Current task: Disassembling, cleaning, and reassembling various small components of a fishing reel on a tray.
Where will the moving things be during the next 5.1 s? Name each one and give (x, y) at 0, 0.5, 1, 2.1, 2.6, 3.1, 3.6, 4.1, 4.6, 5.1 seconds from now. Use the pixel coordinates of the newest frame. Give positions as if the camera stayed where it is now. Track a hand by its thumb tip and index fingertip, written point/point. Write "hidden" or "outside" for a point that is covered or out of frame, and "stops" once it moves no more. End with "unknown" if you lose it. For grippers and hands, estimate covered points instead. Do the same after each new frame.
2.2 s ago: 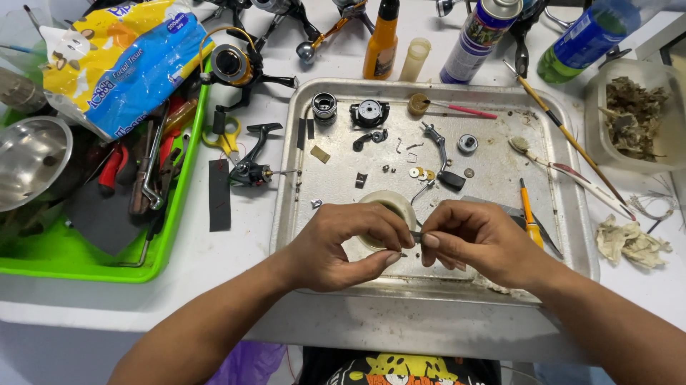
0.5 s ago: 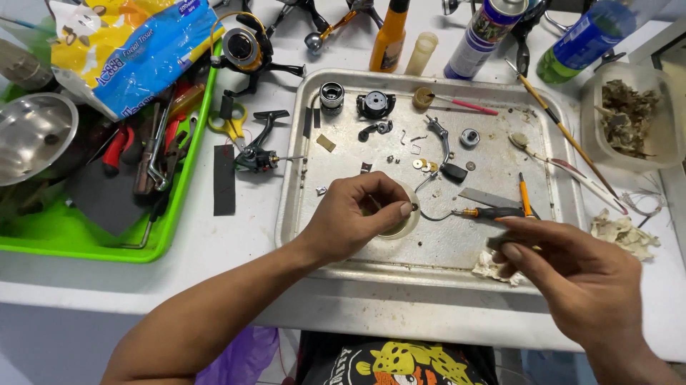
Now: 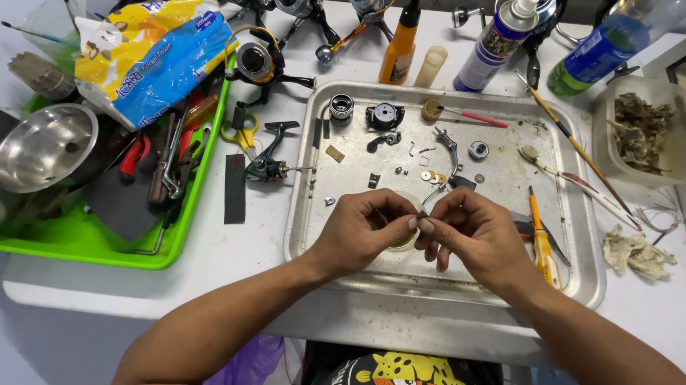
small round metal reel part: (417, 219) (428, 229) (426, 230) hidden hidden hidden (438, 189) (438, 182) (433, 185) hidden
small dark sandpaper piece: (422, 215) (430, 227) (427, 228) (428, 229) (428, 229) (428, 228) (442, 183) (443, 177) (436, 179) (437, 190)
left hand: (417, 223)/(419, 222) (425, 233)/(426, 227) (423, 230)/(424, 224) (424, 234)/(425, 228) (425, 233)/(423, 230) (426, 232)/(426, 229) (436, 192)/(437, 191) (437, 183)/(437, 182) (431, 188)/(428, 188) (432, 194)/(431, 190)
right hand: (422, 227)/(430, 226) (427, 233)/(425, 236) (426, 235)/(421, 237) (426, 234)/(424, 248) (428, 236)/(422, 247) (428, 234)/(424, 250) (443, 190)/(444, 212) (452, 175)/(445, 199) (441, 190)/(441, 185) (440, 195)/(433, 199)

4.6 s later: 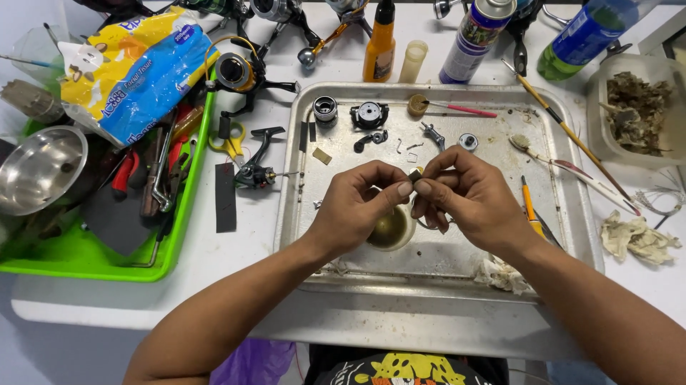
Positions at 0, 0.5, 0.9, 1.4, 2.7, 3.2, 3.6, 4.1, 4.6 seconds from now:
small dark sandpaper piece: (415, 176) (417, 187) (411, 185) (409, 186) (405, 183) (403, 185) (401, 182) (401, 185) (407, 181)
right hand: (420, 187)/(421, 182) (420, 192)/(414, 196) (421, 190)/(416, 182) (418, 192)/(415, 198) (411, 188)/(411, 198) (410, 188)/(413, 201) (407, 186)/(408, 199) (408, 188)/(404, 200) (414, 183)/(405, 189)

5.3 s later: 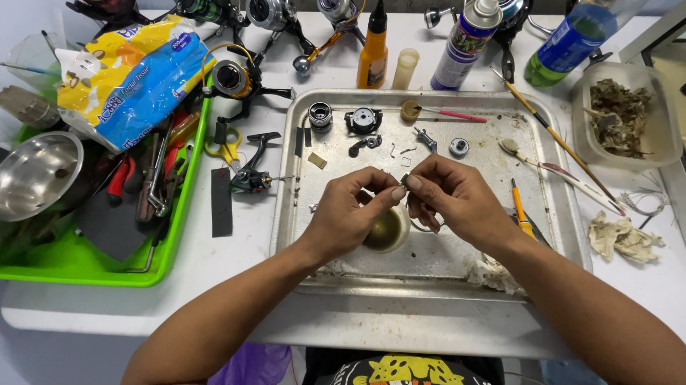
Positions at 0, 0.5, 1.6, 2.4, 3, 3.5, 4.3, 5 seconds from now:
small round metal reel part: (403, 187) hidden hidden hidden hidden (393, 202) (350, 169) (271, 119)
small dark sandpaper piece: (405, 181) (401, 186) (402, 189) (395, 185) (396, 185) (397, 197) hidden hidden
left hand: (402, 190)/(401, 191) (402, 196)/(404, 195) (399, 196)/(395, 194) (400, 199)/(400, 196) (399, 197)/(398, 196) (392, 198)/(388, 197) (348, 173)/(339, 171) (270, 121)/(264, 120)
right hand: (411, 179)/(405, 189) (407, 189)/(406, 198) (405, 189)/(398, 198) (402, 188)/(401, 200) (404, 187)/(401, 201) (404, 199)/(396, 204) (630, 85)/(627, 87) (316, 159)/(308, 145)

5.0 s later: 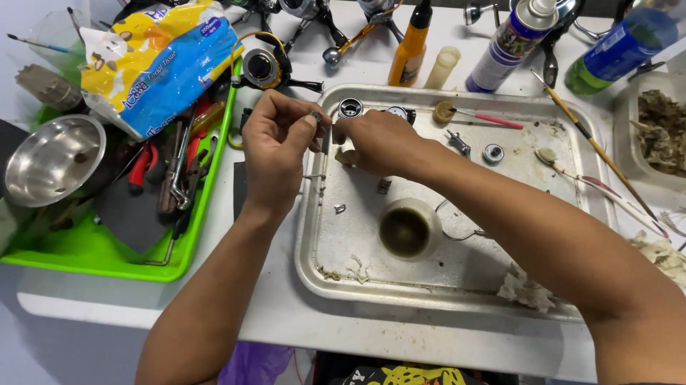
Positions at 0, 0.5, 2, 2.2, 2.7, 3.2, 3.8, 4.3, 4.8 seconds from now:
small round metal reel part: (316, 117) (329, 125) (326, 127) (325, 127) (386, 207) (406, 226) (380, 182) (326, 124) (325, 123)
tan-backed sandpaper piece: (346, 157) (373, 178) (332, 255) (330, 255) (416, 207) (432, 219) (479, 269) (483, 273) (483, 273)
left hand: (314, 119)/(309, 117) (326, 126)/(321, 126) (323, 127)/(318, 130) (320, 127)/(317, 129) (383, 207)/(386, 203) (404, 229)/(402, 229) (380, 183)/(382, 177) (322, 125)/(320, 126) (320, 123)/(318, 124)
right hand: (348, 158)/(340, 143) (375, 176)/(376, 174) (342, 244)/(340, 242) (337, 245)/(334, 242) (428, 204)/(417, 201) (437, 221)/(429, 217) (488, 271)/(480, 270) (390, 171)/(389, 158) (342, 142)/(345, 140)

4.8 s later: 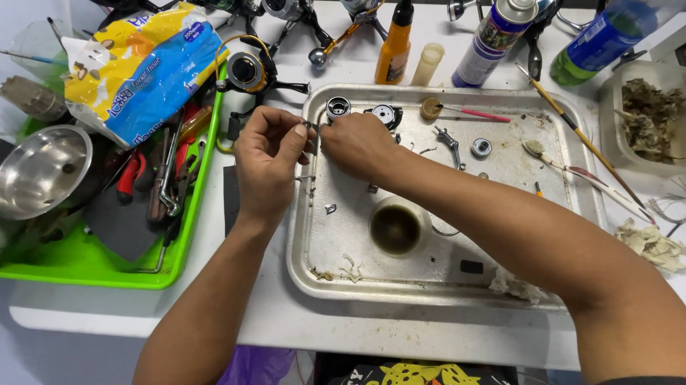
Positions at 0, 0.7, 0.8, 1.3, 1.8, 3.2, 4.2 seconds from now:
small round metal reel part: (307, 125) (313, 127) (313, 127) (377, 174) (393, 186) (439, 196) (457, 221)
short narrow sandpaper strip: hidden hidden hidden (396, 156) (413, 186) (451, 195) (461, 217)
left hand: (302, 125)/(300, 126) (307, 131)/(307, 130) (308, 131)/(307, 130) (372, 174)/(372, 172) (389, 187)/(384, 186) (436, 201)/(433, 198) (457, 222)/(454, 223)
right hand: (330, 142)/(332, 141) (329, 139)/(334, 146) (332, 140)/(333, 144) (414, 166)/(396, 153) (425, 205)/(413, 181) (457, 197)/(453, 202) (462, 215)/(450, 227)

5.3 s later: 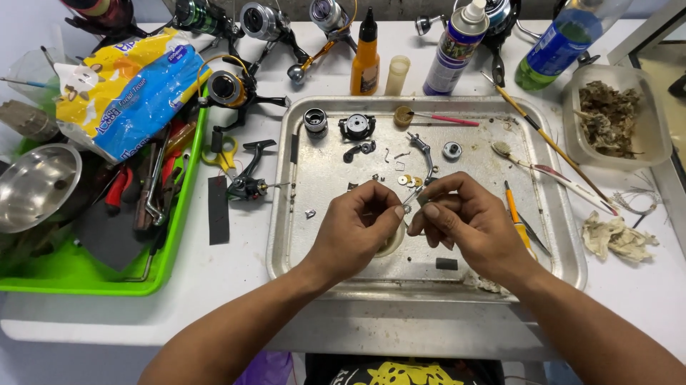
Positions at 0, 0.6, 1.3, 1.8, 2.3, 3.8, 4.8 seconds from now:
short narrow sandpaper strip: (422, 199) (414, 207) (412, 202) (416, 205) (413, 199) (424, 199) (416, 218)
left hand: (402, 217)/(403, 218) (408, 218)/(410, 223) (412, 225)/(412, 227) (412, 222)/(415, 226) (415, 224)/(417, 229) (409, 220)/(409, 228) (414, 227)/(413, 227)
right hand: (429, 208)/(419, 196) (416, 212)/(412, 222) (417, 208)/(413, 227) (413, 208)/(412, 224) (418, 202)/(414, 226) (428, 200)/(414, 223) (422, 218)/(414, 226)

